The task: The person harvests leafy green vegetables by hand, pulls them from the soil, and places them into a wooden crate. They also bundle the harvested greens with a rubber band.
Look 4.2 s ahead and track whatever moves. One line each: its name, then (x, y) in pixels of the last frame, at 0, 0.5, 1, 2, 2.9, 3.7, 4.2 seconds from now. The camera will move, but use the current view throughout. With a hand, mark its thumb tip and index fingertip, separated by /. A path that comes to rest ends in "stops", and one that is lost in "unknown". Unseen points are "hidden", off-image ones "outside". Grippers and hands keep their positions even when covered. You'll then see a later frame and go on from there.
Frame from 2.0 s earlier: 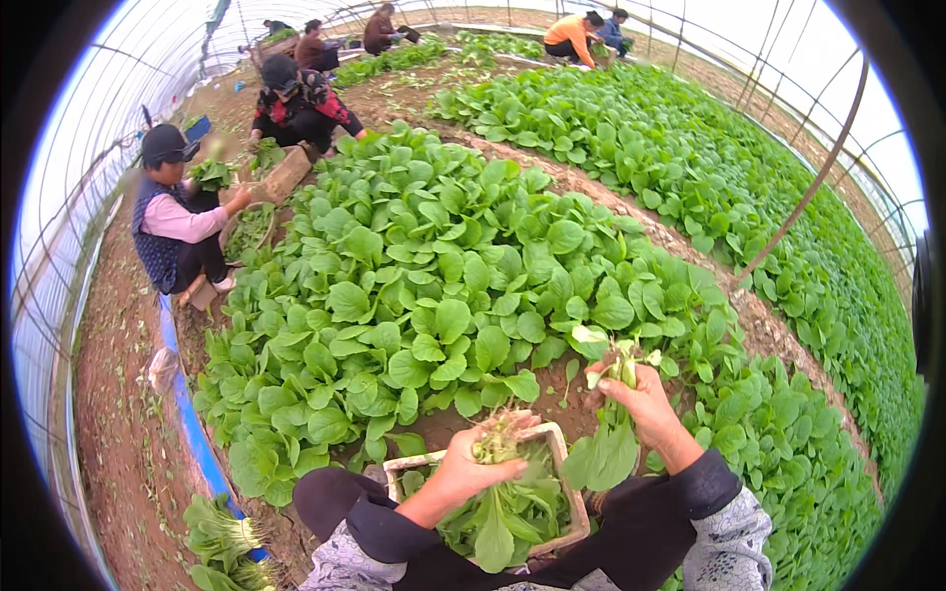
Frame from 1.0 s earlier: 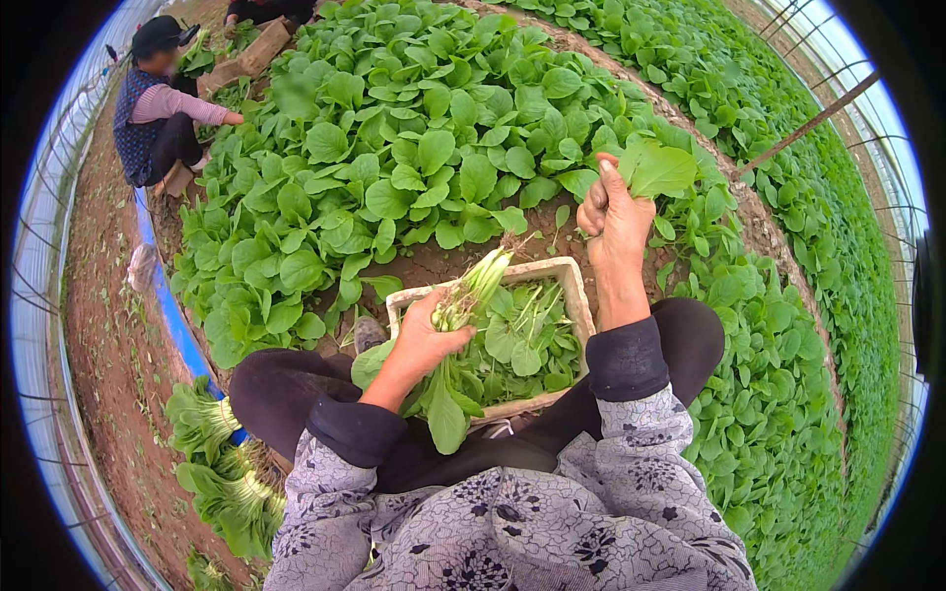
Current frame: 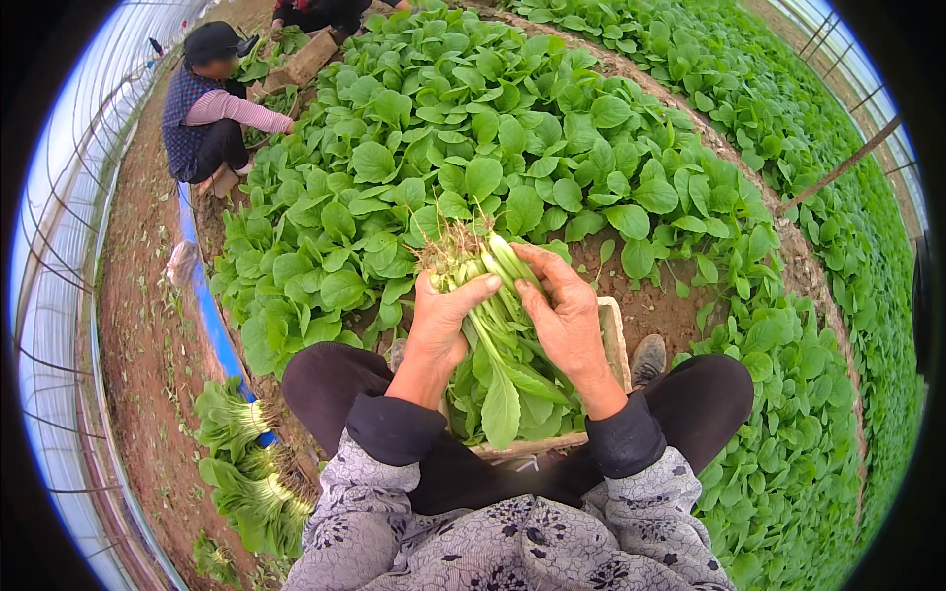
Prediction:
large bunch of leafy greens: (488, 322) (477, 308) (452, 332) (449, 308) (483, 308) (498, 303) (499, 308)
left hand: (496, 281)/(484, 243) (479, 263)/(479, 231) (444, 285)/(443, 261) (437, 245)/(407, 228) (473, 263)/(437, 239) (497, 266)/(462, 247) (489, 273)/(448, 254)
right hand: (521, 284)/(517, 248) (501, 296)/(502, 244) (480, 326)/(477, 269) (647, 302)/(646, 299) (663, 280)/(661, 270) (664, 282)/(664, 277) (651, 267)/(647, 255)

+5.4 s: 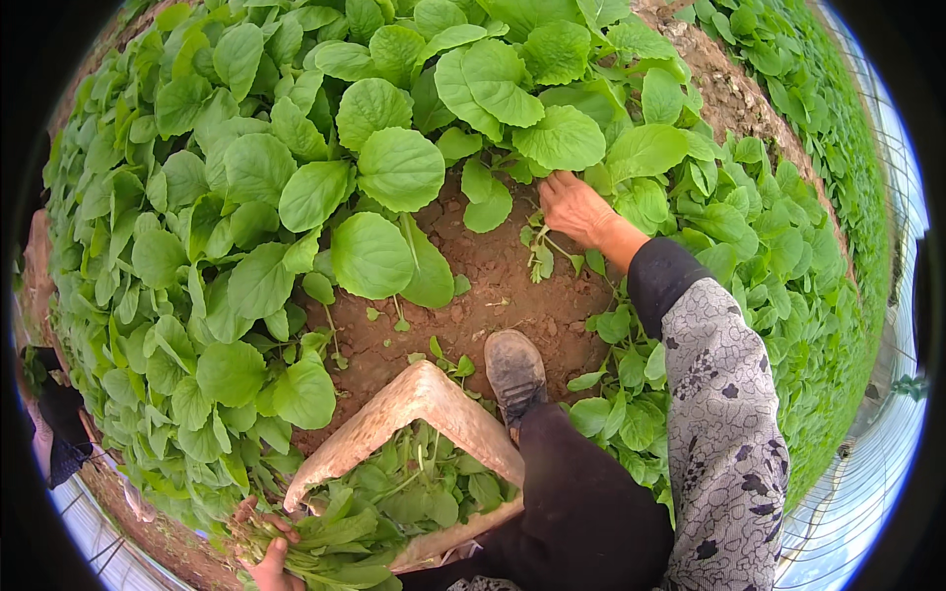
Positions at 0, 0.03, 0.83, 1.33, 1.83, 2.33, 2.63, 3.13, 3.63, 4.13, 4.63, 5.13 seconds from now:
large bunch of leafy greens: (318, 544) (319, 542) (320, 541) (321, 546) outside outside outside outside outside outside outside outside
handful of leafy greens: hidden hidden (641, 167) (646, 174) (583, 337) outside outside outside outside outside (297, 576) outside
left hand: (283, 540)/(249, 499) (284, 539)/(247, 496) (289, 537)/(252, 494) (292, 540)/(256, 496) outside/(256, 543) outside outside outside outside outside/(339, 575) outside/(316, 579) outside/(319, 582)
right hand: (561, 211)/(558, 195) (551, 214)/(546, 196) (571, 187)/(557, 163) (579, 184)/(568, 163) (519, 344)/(492, 279) outside outside outside outside/(257, 580) outside outside/(289, 579) outside/(257, 571)

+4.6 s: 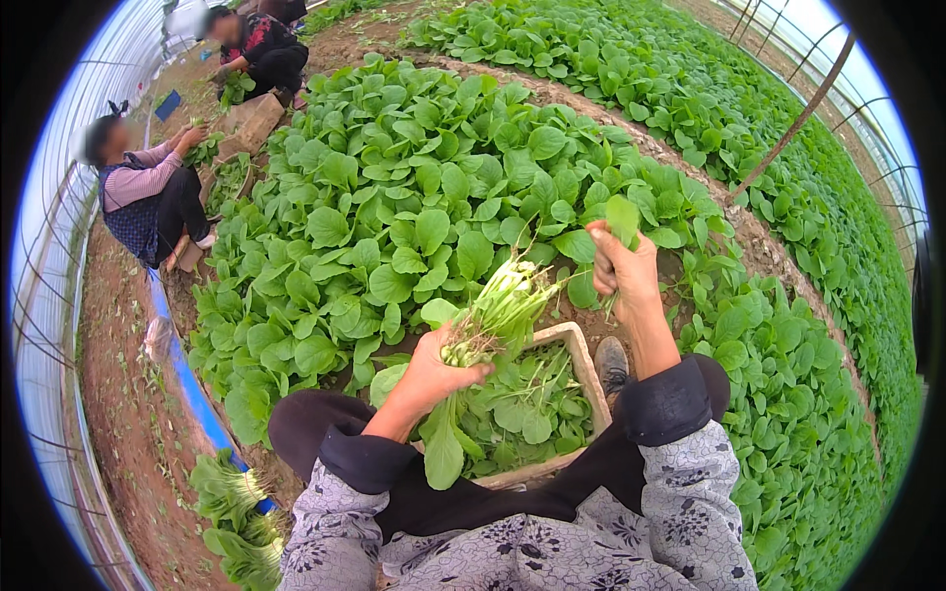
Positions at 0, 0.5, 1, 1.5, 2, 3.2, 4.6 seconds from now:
large bunch of leafy greens: (455, 387) (475, 381) (477, 379) (463, 329) (443, 340) (404, 349) (440, 411)
handful of leafy greens: (510, 300) (506, 280) (567, 252) (480, 301) hidden hidden hidden
left hand: (489, 370)/(488, 340) (504, 359)/(505, 326) (499, 336)/(493, 289) (464, 300)/(446, 247) (439, 319)/(424, 265) (368, 302)/(361, 290) (366, 380)/(363, 384)
right hand: (591, 233)/(585, 230) (516, 301)/(501, 271) (572, 223)/(558, 213) (489, 324)/(497, 278) (461, 343)/(464, 282) (628, 321)/(629, 316) (607, 275)/(609, 261)

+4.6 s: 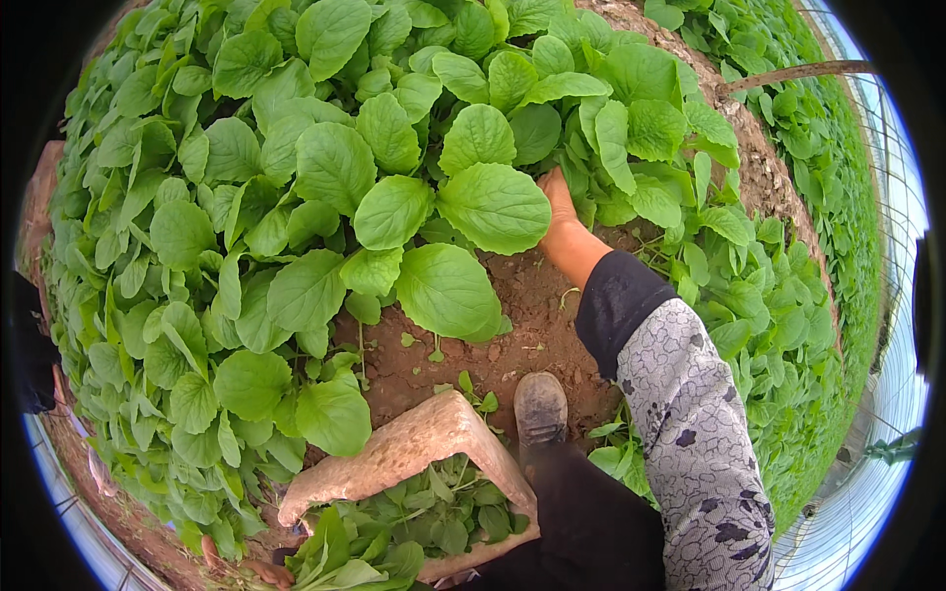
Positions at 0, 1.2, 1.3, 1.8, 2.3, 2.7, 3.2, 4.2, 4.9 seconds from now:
large bunch of leafy greens: (337, 554) (349, 550) (351, 550) (351, 552) (349, 553) (337, 553) outside outside outside
handful of leafy greens: hidden (657, 155) (656, 156) (668, 164) (669, 172) (694, 207) (606, 559) outside outside
left hand: outside/(256, 565) (272, 584)/(268, 560) (273, 584)/(269, 561) (279, 587)/(273, 564) outside/(273, 564) (269, 590)/(244, 550) outside outside outside
right hand: (527, 231)/(527, 203) (580, 190)/(573, 171) (592, 185)/(586, 170) (590, 172)/(589, 146) (597, 190)/(596, 162) (640, 205)/(632, 162) (659, 558)/(658, 495) outside outside

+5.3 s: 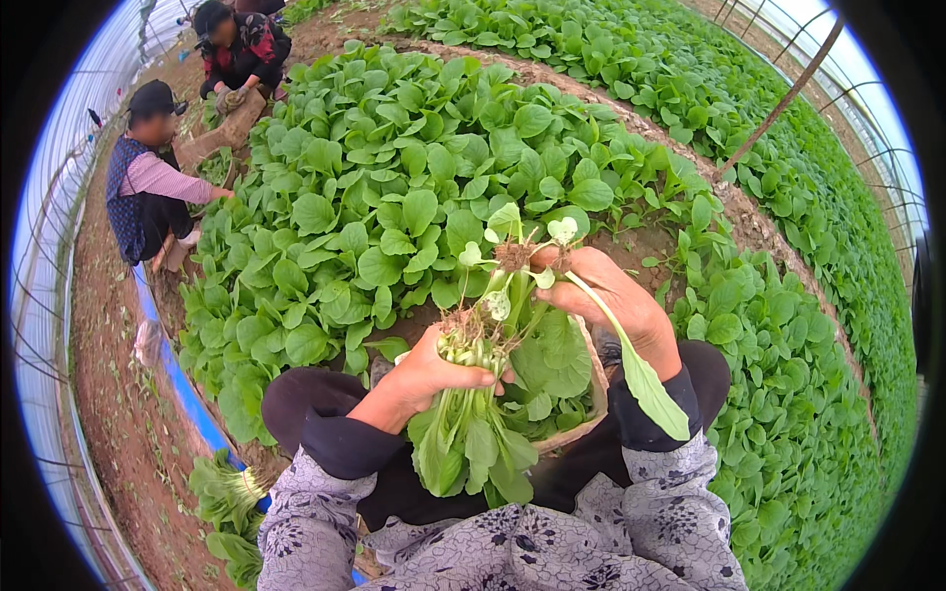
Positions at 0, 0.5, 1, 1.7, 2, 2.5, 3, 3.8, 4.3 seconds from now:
large bunch of leafy greens: (469, 406) (473, 414) (473, 415) (478, 394) (480, 398) (482, 399) (443, 341) (443, 312) (455, 313)
handful of leafy greens: (535, 307) (530, 285) (530, 317) (505, 282) (517, 280) (498, 267) (590, 258) (497, 263) (479, 251)
left hand: (497, 378)/(504, 329) (498, 386)/(489, 291) (498, 392)/(504, 347) (498, 367)/(496, 315) (501, 372)/(506, 315) (498, 372)/(507, 323) (447, 306)/(435, 242) (435, 277)/(417, 236) (449, 280)/(435, 237)
right hand: (542, 308)/(526, 270) (525, 257)/(510, 239) (562, 209)/(553, 172) (537, 255)/(546, 226) (628, 206)/(625, 168) (527, 275)/(466, 231) (571, 205)/(552, 179) (475, 253)/(476, 229) (464, 245)/(463, 226)

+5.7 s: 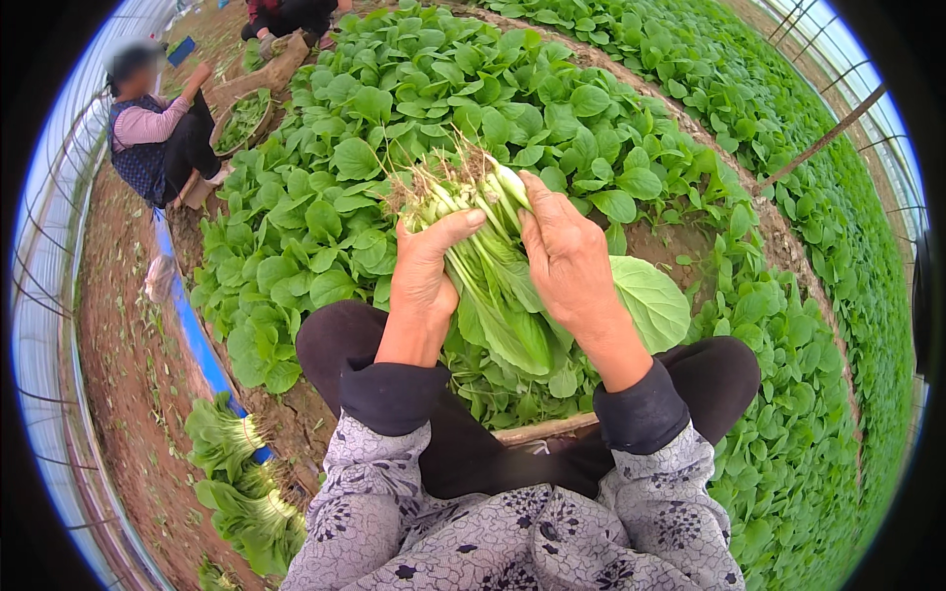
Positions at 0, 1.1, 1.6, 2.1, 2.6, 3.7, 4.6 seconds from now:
large bunch of leafy greens: (488, 263) (489, 275) (497, 280) (524, 279) (496, 309) (509, 316) (511, 319)
left hand: (479, 215)/(457, 172) (438, 235)/(431, 209) (452, 216)/(429, 205) (485, 221)/(459, 210) (444, 253)/(430, 254) (461, 265)/(437, 270) (466, 262)/(437, 264)
right hand: (516, 219)/(526, 175) (458, 291)/(491, 203) (664, 230)/(652, 245) (638, 237)/(635, 238) (644, 223)/(645, 213) (654, 214)/(655, 212) (676, 233)/(678, 225)

